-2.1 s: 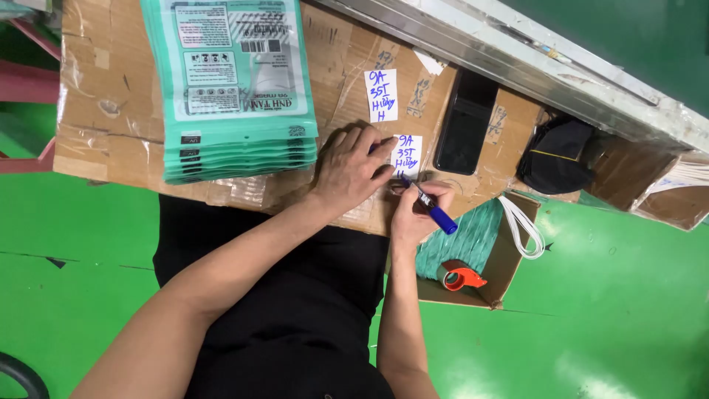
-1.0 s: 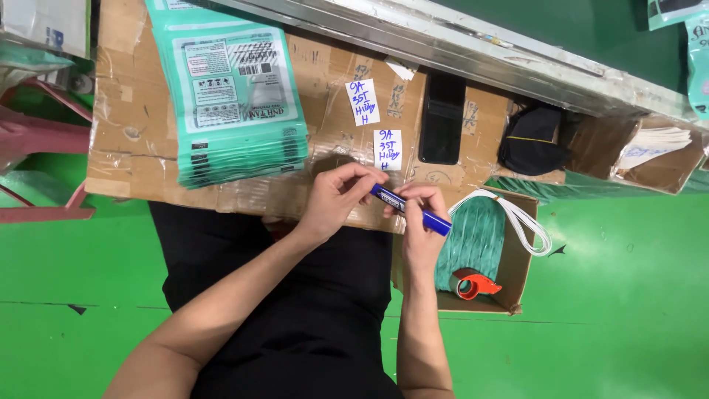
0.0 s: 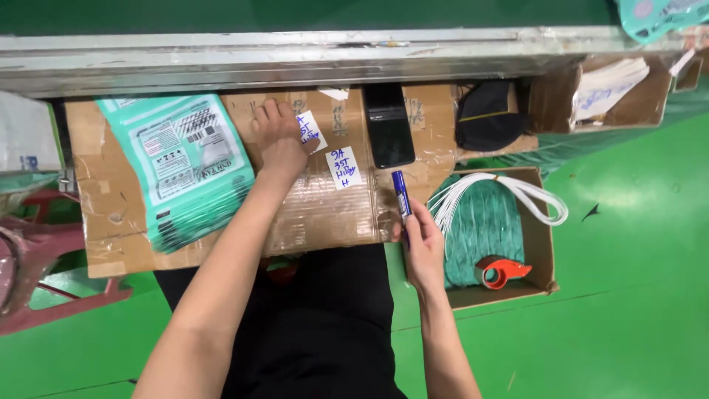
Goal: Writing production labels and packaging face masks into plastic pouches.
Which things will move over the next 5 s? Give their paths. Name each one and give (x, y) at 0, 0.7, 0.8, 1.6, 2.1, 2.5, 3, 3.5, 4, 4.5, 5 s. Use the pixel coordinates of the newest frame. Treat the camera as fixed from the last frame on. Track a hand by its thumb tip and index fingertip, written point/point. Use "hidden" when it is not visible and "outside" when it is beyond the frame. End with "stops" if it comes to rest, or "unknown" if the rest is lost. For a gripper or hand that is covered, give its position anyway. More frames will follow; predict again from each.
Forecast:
blue marker pen: (403, 203) (360, 163) (372, 161) (638, 129) (666, 96) (671, 135) (620, 131) (601, 145) (561, 162) (553, 164) (618, 143)
blue marker cap: (398, 181) (356, 145) (372, 143) (629, 111) (676, 74) (674, 115) (610, 116) (587, 137) (565, 151) (546, 164) (622, 136)
white handwritten label card: (310, 132) (311, 161) (323, 170) hidden hidden hidden hidden hidden hidden hidden hidden
rubber-banded stack of white cards: (333, 94) (333, 94) (333, 94) (333, 94) (333, 94) (348, 112) (355, 115) (355, 119) (362, 124) (357, 129) (352, 119)
left hand: (316, 143)/(285, 108) (303, 162)/(309, 143) (320, 175)/(327, 153) (377, 178)/(377, 158) (326, 135)/(306, 124) (359, 121)/(330, 87) (359, 135)/(332, 103) (356, 139)/(328, 107) (356, 144)/(338, 98) (351, 147)/(332, 107) (357, 131)/(333, 110)
right hand: (408, 217)/(402, 200) (345, 176)/(363, 164) (355, 171)/(363, 169) (638, 140)/(650, 129) (641, 101)/(643, 90) (664, 146)/(662, 134) (613, 149)/(603, 136) (611, 164)/(607, 156) (558, 175)/(570, 173) (579, 157)/(580, 160) (601, 127)/(594, 119)

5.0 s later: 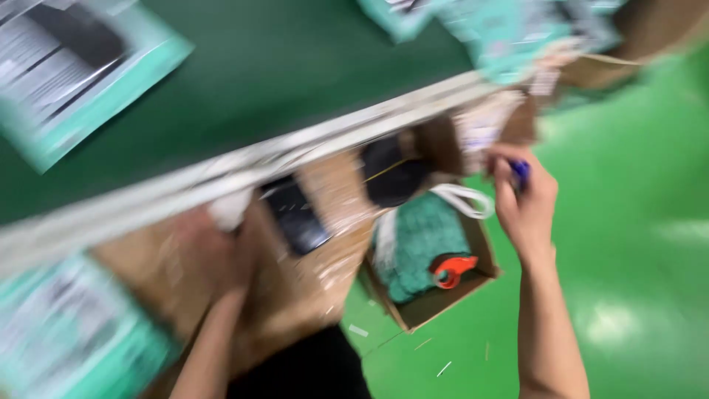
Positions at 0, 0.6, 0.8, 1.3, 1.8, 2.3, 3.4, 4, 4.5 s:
blue marker pen: (518, 177) (281, 250) (258, 278) (246, 319) (240, 341) (247, 333) (312, 249) (295, 269) (242, 321)
blue marker cap: (521, 168) (281, 231) (253, 257) (237, 310) (228, 345) (236, 334) (311, 239) (295, 242) (229, 315)
rubber-banded stack of white cards: (229, 211) (218, 289) (217, 310) (209, 312) (217, 301) (230, 284) (217, 279) (214, 273) (203, 314)
left hand: (247, 207)/(210, 192) (208, 317)/(194, 278) (198, 299)/(244, 281) (204, 291)/(249, 288) (219, 285)/(254, 276) (233, 256)/(258, 243) (213, 286)/(229, 261) (198, 286)/(223, 257) (201, 313)/(228, 290)
right hand: (500, 160)/(492, 152) (242, 270)/(248, 262) (218, 303)/(225, 269) (220, 334)/(206, 310) (234, 332)/(207, 318) (245, 308)/(223, 312) (298, 234)/(298, 226) (266, 265)/(273, 255) (219, 305)/(210, 303)

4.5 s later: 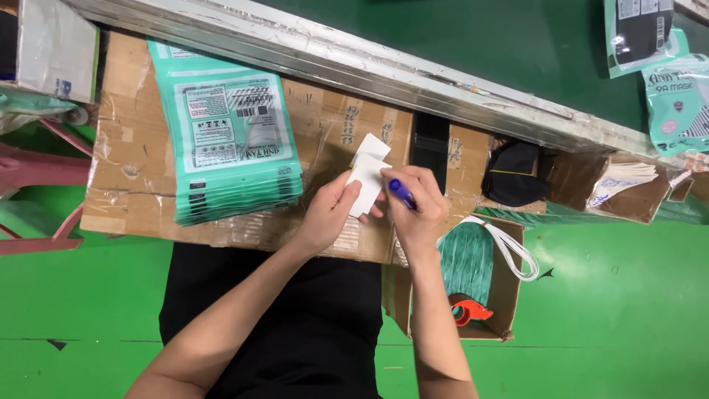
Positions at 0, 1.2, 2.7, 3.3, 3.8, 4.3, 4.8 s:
blue marker pen: (403, 196) (374, 210) (409, 193) (430, 115) (432, 200) (413, 218) (412, 192)
blue marker cap: (397, 187) (366, 207) (420, 172) (436, 104) (447, 177) (422, 199) (419, 175)
rubber-banded stack of white cards: (364, 183) (364, 173) (370, 192) (379, 160) (366, 158) (382, 112) (383, 107)
white label card: hidden hidden hidden hidden hidden (381, 155) (367, 167)
left hand: (358, 183)/(378, 180) (359, 182)/(354, 186) (362, 187)/(365, 176) (339, 183)/(340, 180) (346, 136)/(339, 134) (381, 137)/(385, 113) (369, 183)/(365, 151)
right hand: (390, 178)/(393, 170) (359, 201)/(377, 194) (380, 185)/(380, 183) (405, 125)/(400, 130) (413, 185)/(412, 177) (396, 208)/(392, 202) (395, 188)/(403, 175)

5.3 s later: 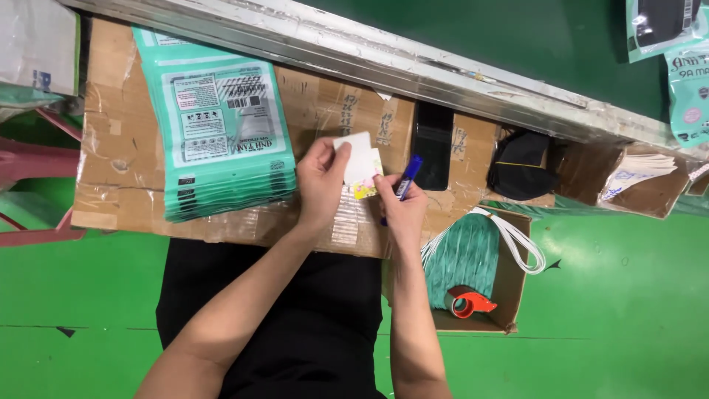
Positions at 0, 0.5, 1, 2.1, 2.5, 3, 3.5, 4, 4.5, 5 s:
blue marker pen: (403, 186) (398, 200) (418, 190) (423, 197) (426, 169) (392, 152) (392, 153) (394, 156) (397, 154) (388, 162)
blue marker cap: (413, 166) (394, 193) (427, 177) (392, 226) (345, 190) hidden hidden hidden hidden hidden
white label card: (368, 172) (383, 172) (377, 173) (367, 145) stops
white label card: (353, 156) (373, 169) (363, 162) (346, 144) stops
left hand: (351, 148)/(352, 149) (365, 163)/(375, 147) (363, 165)/(367, 154) (396, 234)/(383, 227) (354, 202)/(363, 187) (347, 161)/(350, 135) stops
right hand: (378, 180)/(379, 184) (397, 190)/(403, 179) (387, 185)/(393, 184) (416, 187)/(409, 197) (414, 160)/(415, 148) (375, 142)/(383, 143) (373, 142)/(381, 143) (377, 141)/(386, 146) (378, 139)/(387, 143) (369, 147)/(379, 150)

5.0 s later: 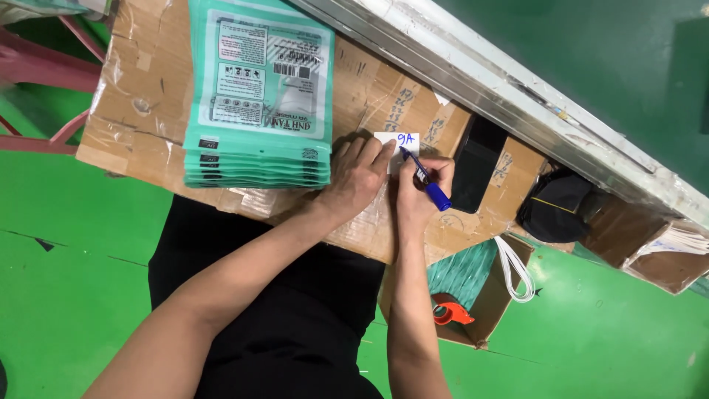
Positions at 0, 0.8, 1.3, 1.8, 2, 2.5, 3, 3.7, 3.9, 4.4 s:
blue marker pen: (427, 182) (430, 185) (435, 184) (427, 191) (425, 188) (426, 190) (431, 189) stops
right hand: (410, 159)/(420, 166) (417, 164)/(426, 172) (422, 163)/(430, 171) (412, 171)/(422, 177) (411, 168)/(420, 175) (412, 170)/(421, 177) (418, 169)/(427, 177) (424, 168)/(432, 176) (424, 167)/(434, 174) (419, 168)/(429, 176)

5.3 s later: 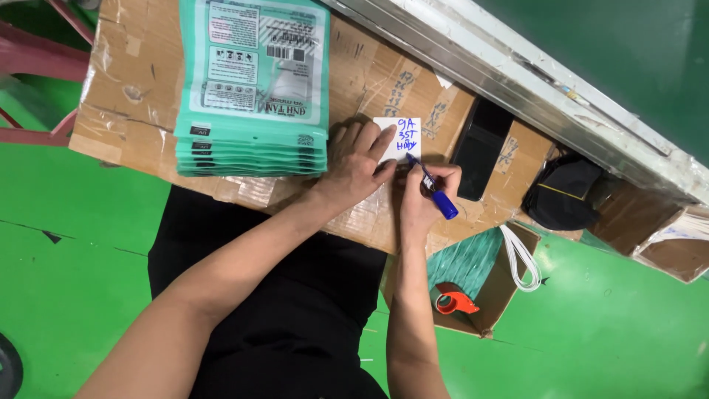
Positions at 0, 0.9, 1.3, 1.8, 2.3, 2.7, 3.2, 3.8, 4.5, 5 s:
blue marker pen: (432, 187) (432, 163) (417, 151) (409, 152) (414, 151) (418, 156) (411, 160) (414, 163) (418, 162) (412, 171)
white label card: (407, 140) (406, 128) (423, 122) stops
left hand: (392, 164)/(392, 129) (377, 176)/(380, 139) (369, 174)/(369, 134) (361, 175)/(365, 144) (360, 173)/(366, 132) stops
right hand: (419, 166)/(429, 175) (420, 145)/(431, 145) (398, 132)/(408, 137) (390, 132)/(401, 139) (397, 132)/(407, 140) (401, 134)/(409, 141) (395, 142)/(407, 147) (397, 142)/(407, 149) (404, 140)/(413, 147) (400, 150)/(409, 156)

